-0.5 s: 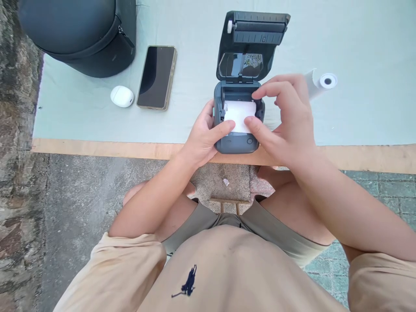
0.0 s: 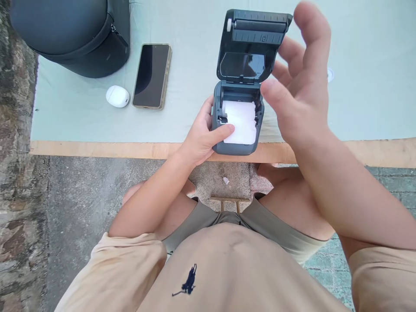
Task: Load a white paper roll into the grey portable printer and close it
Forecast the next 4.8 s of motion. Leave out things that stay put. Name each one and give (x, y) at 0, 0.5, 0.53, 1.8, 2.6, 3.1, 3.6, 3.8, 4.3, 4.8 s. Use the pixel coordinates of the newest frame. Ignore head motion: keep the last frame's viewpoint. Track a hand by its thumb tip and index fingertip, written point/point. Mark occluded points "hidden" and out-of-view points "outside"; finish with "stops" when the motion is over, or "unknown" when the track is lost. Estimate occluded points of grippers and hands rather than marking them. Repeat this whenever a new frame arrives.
thin white paper roll with wide black core: (239, 119) (239, 138) (238, 140) (241, 116) (252, 114) (300, 100) (276, 105) (277, 110) stops
thick white paper roll with narrow core: (330, 76) (330, 76) (330, 76) (330, 76) (330, 76) (330, 76) (330, 76) (330, 76) (335, 64) hidden
left hand: (239, 125)/(228, 100) (233, 132)/(224, 97) (231, 128)/(224, 97) (220, 92)/(235, 104) (229, 104)/(234, 107) (226, 101)/(233, 102) (224, 102)/(235, 104) (222, 97)/(235, 102) (220, 98)/(236, 104) (227, 101)/(232, 102)

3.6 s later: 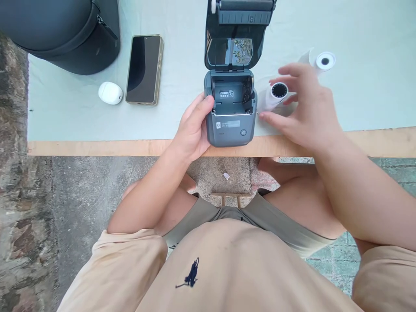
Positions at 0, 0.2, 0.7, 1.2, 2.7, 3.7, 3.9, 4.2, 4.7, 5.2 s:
grey portable printer: (231, 102) (233, 101) (232, 102) (232, 103) (239, 109) (239, 110) (239, 112) (238, 115) (238, 113) (238, 111)
thick white paper roll with narrow core: (318, 63) (318, 63) (336, 47) hidden (242, 117) (245, 137) (241, 140) (235, 146) (236, 142) (235, 140)
left hand: (218, 94)/(230, 96) (215, 87)/(230, 93) (213, 89)/(231, 96) (220, 92)/(227, 94) (242, 129)/(221, 75) (230, 157)/(206, 68) unknown
right hand: (264, 115)/(276, 77) (317, 81)/(345, 31) (319, 75)/(343, 29) unknown

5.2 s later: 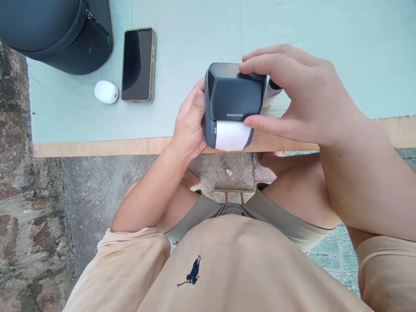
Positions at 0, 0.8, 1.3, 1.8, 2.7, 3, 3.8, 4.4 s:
thin white paper roll with wide black core: (272, 90) (272, 90) (272, 90) (272, 90) (272, 90) (297, 76) (252, 77) (238, 98)
thick white paper roll with narrow core: (233, 135) (235, 105) (237, 106) (371, 16) (314, 51) stops
left hand: (202, 76)/(224, 80) (216, 83)/(230, 83) (216, 87)/(229, 85) (213, 84)/(225, 85) (214, 86)/(227, 84) (216, 85)/(227, 84) (215, 83)/(225, 87) (222, 91)/(223, 80)
right hand: (244, 120)/(231, 83) (273, 66)/(264, 64) (241, 109)/(237, 96) (350, 17)/(343, 20) (264, 113)/(264, 68) (266, 110)/(310, 64) (252, 105)/(250, 26) (241, 104)/(232, 93)

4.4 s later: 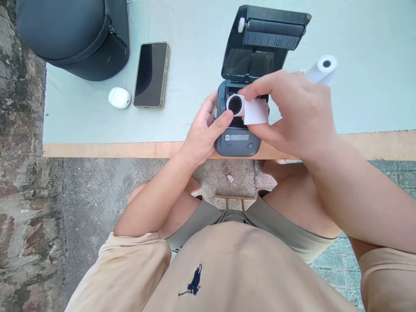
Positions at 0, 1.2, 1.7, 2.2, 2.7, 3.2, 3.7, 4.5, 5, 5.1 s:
thin white paper roll with wide black core: (246, 108) (243, 119) (243, 125) (243, 142) (243, 144) (242, 142) (241, 114) (245, 113) (294, 82) (315, 68)
left hand: (234, 103)/(233, 92) (243, 126)/(233, 96) (239, 129)/(230, 92) (233, 135)/(232, 91) (233, 112)/(236, 96) (217, 92)/(234, 96) (229, 106)/(234, 87) (230, 105)/(234, 90) stops
right hand: (249, 114)/(242, 104) (244, 128)/(248, 119) (262, 81)/(250, 57) (248, 123)/(244, 83) (250, 122)/(242, 85) (251, 143)/(243, 77) (288, 26)/(287, 8) (248, 115)/(241, 100) unknown

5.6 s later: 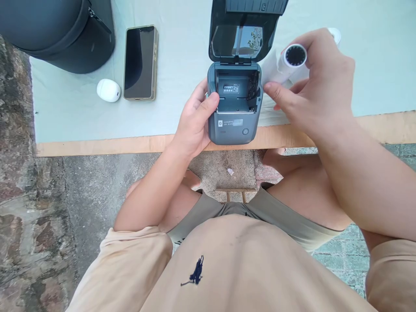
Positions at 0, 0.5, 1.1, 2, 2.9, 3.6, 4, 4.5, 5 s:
thin white paper roll with wide black core: (283, 65) (275, 79) stops
thick white paper roll with narrow core: (333, 36) (333, 36) (318, 53) (340, 5) (240, 85) (229, 103) (235, 108) (236, 112) (241, 116)
left hand: (221, 88)/(228, 79) (221, 87)/(227, 81) (223, 85)/(227, 80) (223, 86)/(225, 85) (220, 89)/(225, 81) (231, 100)/(228, 79) (232, 107)/(226, 80) (229, 125)/(223, 80) (230, 141)/(224, 73)
right hand: (259, 93)/(278, 65) (314, 61)/outside (321, 79)/(323, 18) outside (251, 91)/(241, 86) (230, 112)/(241, 123) (234, 125)/(255, 118) (233, 118)/(250, 107) (286, 46)/(263, 35)

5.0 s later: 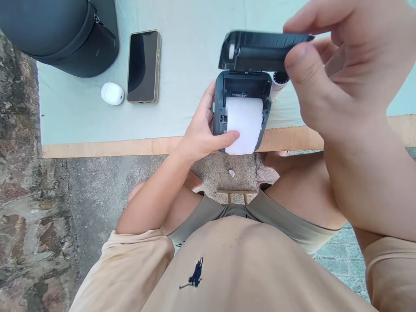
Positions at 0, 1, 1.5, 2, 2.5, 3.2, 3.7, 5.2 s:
grey portable printer: (242, 106) (242, 107) (243, 103) (238, 103) (237, 99) (238, 104) (238, 100) (239, 100)
thin white paper roll with wide black core: (278, 82) (278, 82) (278, 82) (278, 82) (278, 82) (278, 82) (278, 82) (289, 72)
thick white paper roll with narrow core: (244, 120) (240, 139) (243, 136) (236, 135) (240, 102) (246, 101) hidden (339, 36)
left hand: (233, 144)/(226, 77) (228, 111)/(233, 80) (209, 91)/(233, 69) (208, 86)/(227, 73) (221, 100)/(229, 79) (224, 92)/(233, 78) (222, 91)/(229, 83) (222, 89)/(230, 82)
right hand: (291, 51)/(267, 40) (251, 116)/(242, 82) (252, 113)/(249, 76) (246, 126)/(240, 73) unknown

